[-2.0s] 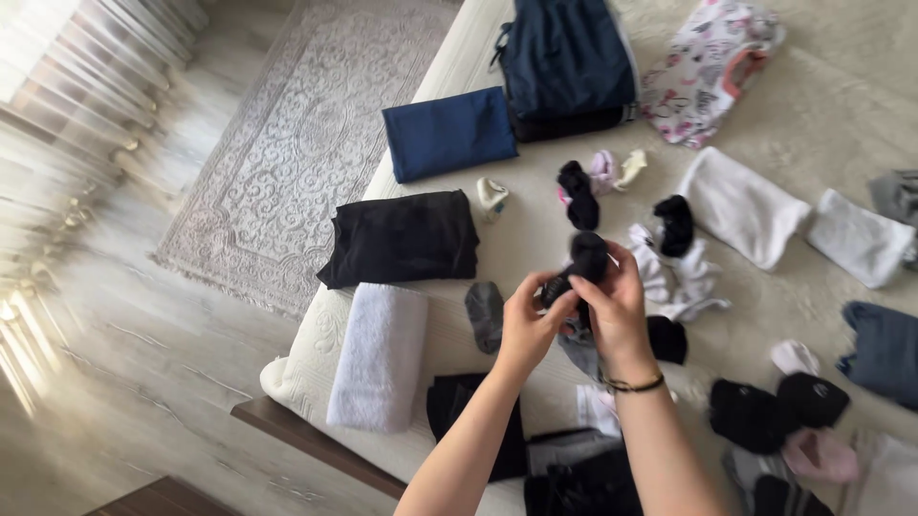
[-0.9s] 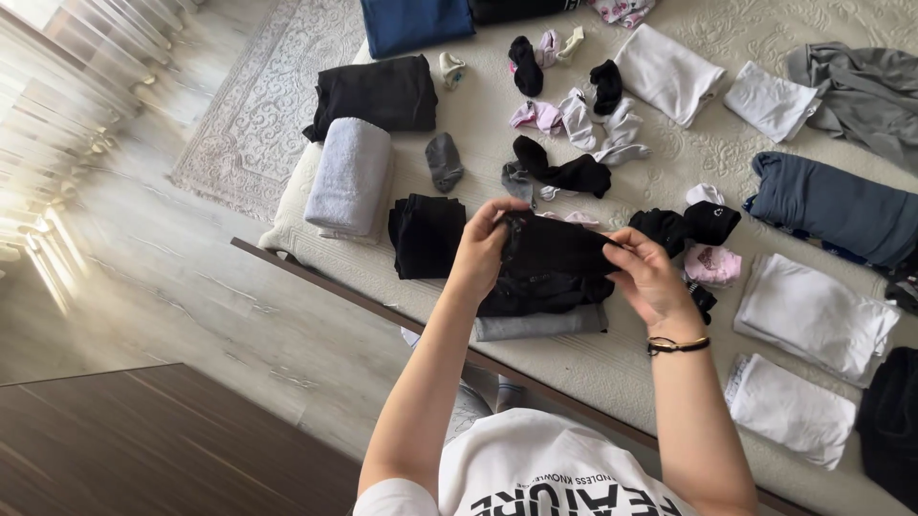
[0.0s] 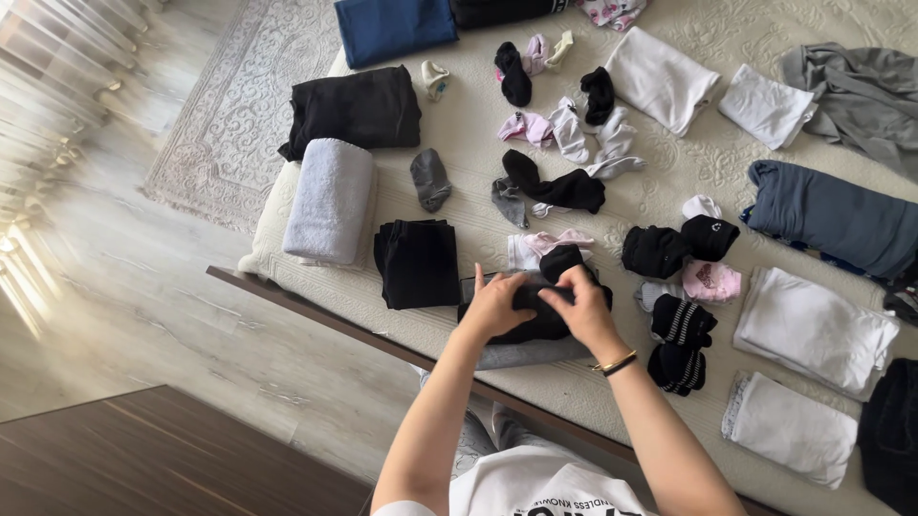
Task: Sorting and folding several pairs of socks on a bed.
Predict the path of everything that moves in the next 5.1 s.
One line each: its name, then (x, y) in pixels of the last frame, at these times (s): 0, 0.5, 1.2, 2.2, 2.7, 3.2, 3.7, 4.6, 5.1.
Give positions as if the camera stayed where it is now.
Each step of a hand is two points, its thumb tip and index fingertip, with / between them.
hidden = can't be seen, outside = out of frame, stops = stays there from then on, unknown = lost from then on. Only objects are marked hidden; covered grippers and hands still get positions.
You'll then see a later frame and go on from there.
black sock bundle: (536, 294) (551, 280) (577, 290) (580, 306) (665, 195) (636, 202) stops
black crew sock: (554, 185) (554, 185) (554, 185) (554, 185) (554, 185) (554, 185) (545, 203) (499, 306) (524, 314)
left hand: (531, 319)/(530, 283) (531, 282)/(523, 279) (555, 293)/(553, 287) (567, 292)/(571, 291) (608, 249)/(615, 237) (528, 238)/(532, 232) (571, 225)/(555, 185) (436, 281)/(442, 277) (463, 313)/(454, 307)
right hand: (542, 292)/(560, 284) (563, 283)/(577, 275) (558, 285)/(563, 285) (617, 318)/(597, 319) (674, 196)/(699, 184) (593, 228)/(601, 197) (548, 181)/(538, 179) (570, 300)/(556, 297) (586, 296)/(597, 291)

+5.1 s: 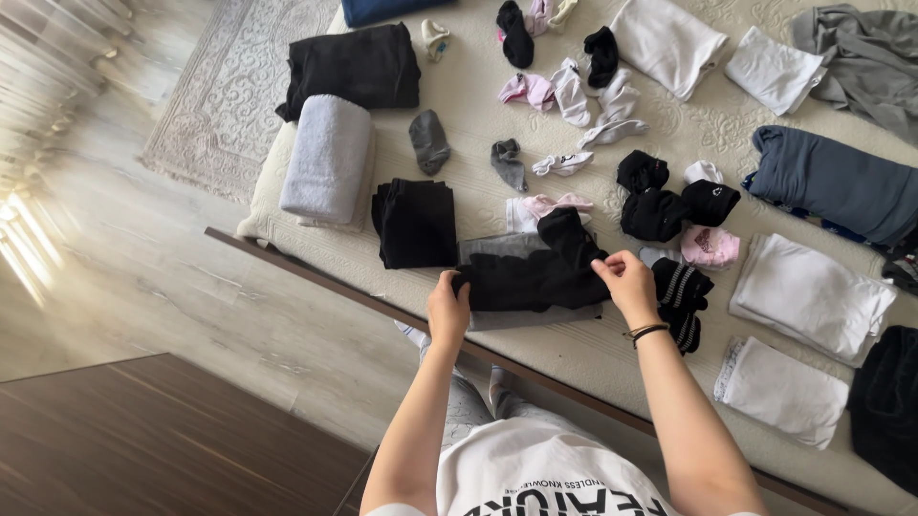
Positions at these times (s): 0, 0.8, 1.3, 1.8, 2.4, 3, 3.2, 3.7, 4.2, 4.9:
short black sock: (568, 236) (568, 250) (540, 261) (524, 263) (524, 263) hidden hidden hidden hidden hidden
long black sock: (515, 34) (515, 34) (515, 34) (515, 34) (528, 124) (587, 200) (581, 213) (566, 254) (538, 275) (546, 278)
left hand: (467, 280)/(458, 274) (556, 276)/(539, 256) (514, 257)/(510, 259) (498, 174)/(503, 162) (480, 132)/(494, 131) (492, 224)/(495, 203) (451, 203)/(457, 197) (453, 220)/(452, 223) (459, 263)/(460, 254) (547, 235)/(554, 202)
right hand: (590, 266)/(602, 261) (563, 254)/(567, 243) (571, 241)/(581, 250) (513, 119)/(518, 96) (550, 107)/(551, 84) (685, 160)/(678, 160) (717, 178)/(708, 173) (686, 227)/(679, 230) (623, 253)/(619, 258) (570, 200)/(572, 198)

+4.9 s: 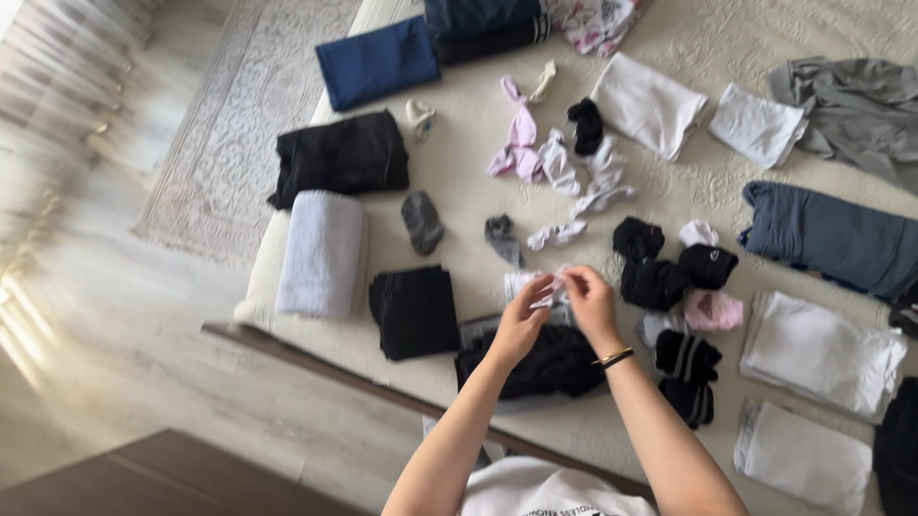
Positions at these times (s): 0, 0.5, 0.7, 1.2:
black sock with small logo: (584, 126) (589, 122) (585, 112) (577, 235)
left hand: (546, 314)/(550, 279) (539, 257)/(539, 228) (530, 252)/(532, 232) (521, 218)/(570, 226)
right hand: (566, 275)/(568, 272) (583, 165)/(581, 156) (589, 139)/(598, 132) (623, 248)/(631, 237)

